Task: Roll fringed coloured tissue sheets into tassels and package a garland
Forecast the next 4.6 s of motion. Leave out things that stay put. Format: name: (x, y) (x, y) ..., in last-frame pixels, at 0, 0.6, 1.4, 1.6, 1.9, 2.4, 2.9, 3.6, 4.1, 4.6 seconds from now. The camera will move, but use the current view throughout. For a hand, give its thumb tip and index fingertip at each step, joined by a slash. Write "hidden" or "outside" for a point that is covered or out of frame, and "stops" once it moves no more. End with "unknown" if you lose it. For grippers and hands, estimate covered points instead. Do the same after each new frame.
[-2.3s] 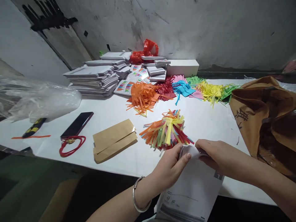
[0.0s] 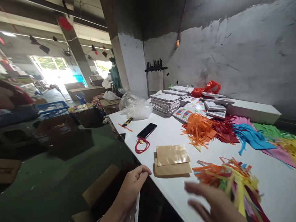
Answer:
white printed garland box: (134, 208) (140, 186) (134, 180) (135, 180) (135, 181) (140, 186) (149, 190) (177, 204) outside outside
brown sticker backing sheet: (173, 161) (172, 171) (168, 184) (168, 184) (169, 184) (170, 179) (175, 178) (174, 168) stops
left hand: (150, 172)/(151, 177) (158, 158)/(161, 157) (163, 163)/(166, 168) (164, 164)/(166, 168) (164, 163)/(165, 169) (165, 160)/(165, 168) (163, 156)/(164, 163) (177, 180)/(172, 191) (220, 196)/(209, 206) (233, 203)/(221, 212)
right hand: (185, 183)/(181, 173) (170, 155)/(165, 148) (165, 166)/(166, 173) (165, 164)/(166, 171) (167, 166)/(164, 168) (173, 164)/(165, 159) (175, 166)/(171, 165) (208, 194)/(211, 167) outside outside

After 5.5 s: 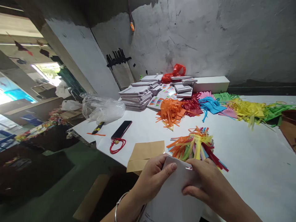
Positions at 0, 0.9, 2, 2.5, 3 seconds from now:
white printed garland box: (173, 196) (159, 182) hidden (179, 165) (183, 162)
multicoloured tassel garland: (197, 147) (197, 147) (198, 143) (251, 167) (248, 200)
left hand: (178, 163)/(173, 172) (108, 150)/(118, 152) unknown

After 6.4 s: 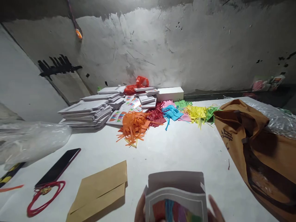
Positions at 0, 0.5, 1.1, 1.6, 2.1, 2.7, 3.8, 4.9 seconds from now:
white printed garland box: hidden hidden (183, 174) (187, 162) (188, 166) (189, 181) (188, 179) (181, 178)

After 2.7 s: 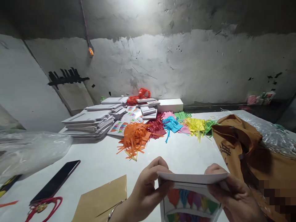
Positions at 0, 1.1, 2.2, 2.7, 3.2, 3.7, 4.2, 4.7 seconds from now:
white printed garland box: (191, 199) (189, 197) (183, 196) (176, 199) (208, 201) (204, 202) (172, 213) outside
left hand: (171, 181)/(176, 181) (174, 182)/(179, 181) (185, 198)/(168, 161) (180, 197)/(169, 166) (201, 190)/(206, 191) (192, 183)/(197, 180) (177, 208)/(176, 193) outside
right hand: (208, 184)/(206, 178) (211, 192)/(200, 178) unknown

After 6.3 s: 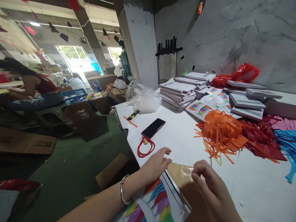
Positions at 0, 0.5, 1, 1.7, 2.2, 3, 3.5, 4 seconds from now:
white printed garland box: (153, 202) outside hidden hidden hidden hidden hidden hidden
left hand: (170, 159)/(172, 156) outside unknown

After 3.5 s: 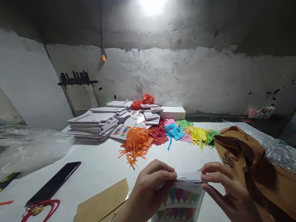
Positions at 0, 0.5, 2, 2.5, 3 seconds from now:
white printed garland box: (180, 199) (179, 200) (201, 173) (151, 181) (172, 186)
left hand: (172, 180)/(179, 179) (172, 183)/(172, 168) (170, 218)/(157, 182) (136, 176)/(149, 155) (160, 184)/(164, 171)
right hand: (205, 182)/(204, 183) (193, 185)/(182, 182) (205, 182)/(204, 177) unknown

